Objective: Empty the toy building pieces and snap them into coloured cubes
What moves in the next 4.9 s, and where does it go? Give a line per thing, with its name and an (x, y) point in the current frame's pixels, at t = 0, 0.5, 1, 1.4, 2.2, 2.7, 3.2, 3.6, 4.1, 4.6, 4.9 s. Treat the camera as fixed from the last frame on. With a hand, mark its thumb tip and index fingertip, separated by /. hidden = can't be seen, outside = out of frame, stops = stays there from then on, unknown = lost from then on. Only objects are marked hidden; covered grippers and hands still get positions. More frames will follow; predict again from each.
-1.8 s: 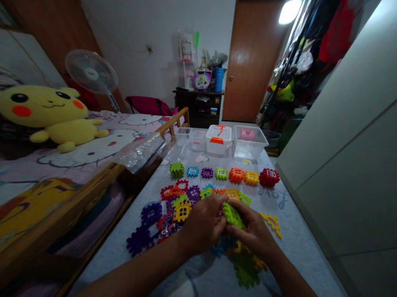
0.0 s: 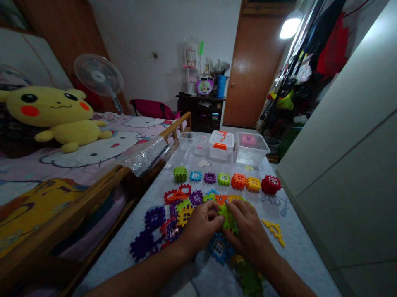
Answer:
light green square tiles: (228, 219) (225, 177) stops
solid purple square tile: hidden (252, 232) (252, 232) (252, 232) (252, 232) (252, 233) (240, 209) (232, 212) (233, 212) (236, 211) (236, 209)
left hand: (225, 219)/(221, 214) (180, 187)/(177, 182) (168, 187)/(166, 185) (169, 188)/(167, 186) (171, 189)/(170, 187) (170, 189)/(168, 187) (170, 189)/(169, 187) (169, 188)/(168, 186) (194, 199)/(196, 194) (198, 203)/(199, 194) (198, 195)/(200, 194)
right hand: (228, 227)/(223, 208) (226, 184)/(226, 173) (224, 183)/(224, 174) (227, 180)/(227, 166) (249, 205)/(245, 202) (252, 226)/(249, 223) (240, 211)/(247, 212) (243, 207)/(240, 206) (237, 221)/(231, 204) (238, 220)/(232, 202) (238, 218)/(233, 200)

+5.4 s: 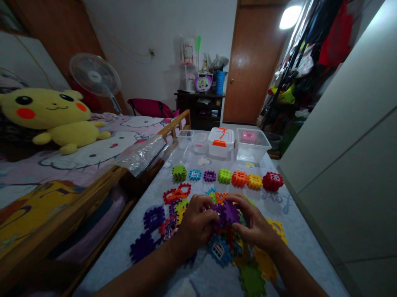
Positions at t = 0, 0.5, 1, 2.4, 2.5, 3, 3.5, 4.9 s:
solid purple square tile: (231, 214) (224, 215) (225, 213) (224, 212) (219, 214) (220, 214) (220, 214) (213, 183)
purple window tile: (219, 215) (216, 215) (219, 215) (211, 217) (212, 215) (214, 214) hidden hidden
left hand: (209, 219)/(217, 222) (213, 217)/(216, 207) (216, 215)/(216, 207) (209, 217)/(210, 206) (212, 218)/(212, 207) (215, 216)/(214, 205) (219, 231)/(225, 202) (210, 193)/(213, 178)
right hand: (232, 224)/(225, 201) (228, 229)/(221, 202) (229, 224)/(221, 200) (226, 222)/(225, 197) (224, 224)/(222, 199) (224, 226)/(220, 201) (226, 224)/(218, 202) (231, 215)/(230, 194)

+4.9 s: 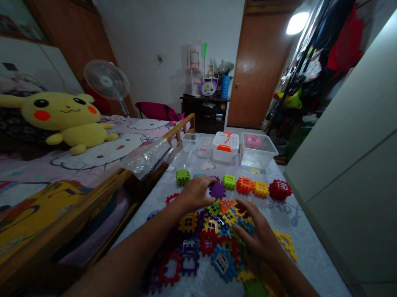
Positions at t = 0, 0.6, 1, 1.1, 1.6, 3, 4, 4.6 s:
solid purple square tile: (217, 190) (215, 178) stops
orange triangle piece: (227, 205) (227, 205) (227, 205) (227, 205) (227, 205) (227, 205) (237, 205) (236, 207)
left hand: (214, 200)/(217, 184) (211, 185)/(211, 179) (213, 189)/(213, 177) (213, 188)/(213, 178) (214, 189)/(217, 169) (171, 204)/(172, 197) (173, 195)/(173, 192) (173, 196)/(173, 193)
right hand: (235, 224)/(235, 202) (244, 216)/(242, 201) (244, 216)/(241, 201) (244, 216)/(241, 201) (254, 209)/(251, 199) (248, 215)/(248, 216) (240, 211)/(233, 201) (239, 208)/(236, 201)

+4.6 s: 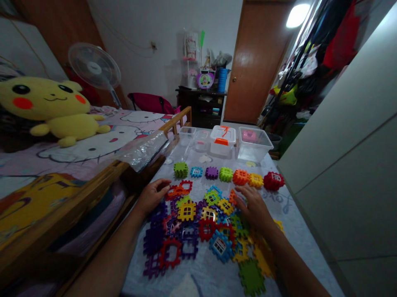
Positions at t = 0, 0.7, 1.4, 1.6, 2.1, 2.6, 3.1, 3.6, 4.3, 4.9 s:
yellow window tile: (226, 206) (226, 206) (231, 199) (248, 200) (252, 212) (262, 205) (266, 205) (266, 206) (255, 178) (257, 178)
right hand: (235, 198)/(233, 192) (224, 212)/(223, 199) (232, 205)/(230, 192) (250, 208)/(245, 190) (266, 224)/(243, 210) (264, 216)/(255, 200) (266, 212)/(263, 199) (267, 213)/(263, 202) (254, 185)/(253, 173) (260, 190)/(256, 176)

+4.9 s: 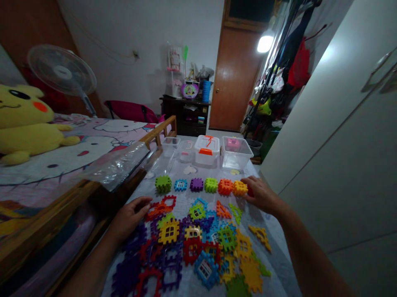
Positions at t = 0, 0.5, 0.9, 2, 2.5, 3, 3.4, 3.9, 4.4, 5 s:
yellow arched window tile: (244, 245) (244, 245) (244, 245) hidden hidden hidden (232, 232) (243, 227) (243, 228) (239, 222)
green window tile: (227, 237) (227, 237) (227, 237) (219, 226) (212, 217) (214, 213) stops
right hand: (244, 198)/(239, 185) (241, 217)/(237, 205) (247, 232)/(244, 226) (232, 232)/(224, 223) (228, 224)/(223, 210) (227, 241)/(222, 222) (229, 238)/(226, 222) (244, 215)/(239, 209) (244, 219)/(245, 218) (243, 227)/(243, 221)

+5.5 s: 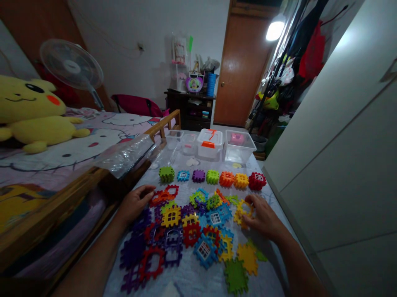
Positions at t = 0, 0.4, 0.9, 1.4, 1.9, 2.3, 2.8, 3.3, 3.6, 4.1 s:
yellow arched window tile: (244, 212) (241, 217) (241, 217) (241, 217) (241, 217) (248, 201) (241, 177) stops
right hand: (245, 216)/(244, 208) (242, 224)/(242, 216) (242, 223)/(240, 214) (241, 224)/(240, 213) (242, 224)/(240, 210) (248, 207)/(246, 193) (246, 181)/(241, 171) (244, 185)/(242, 172) (222, 209)/(215, 197) (227, 216)/(217, 197)

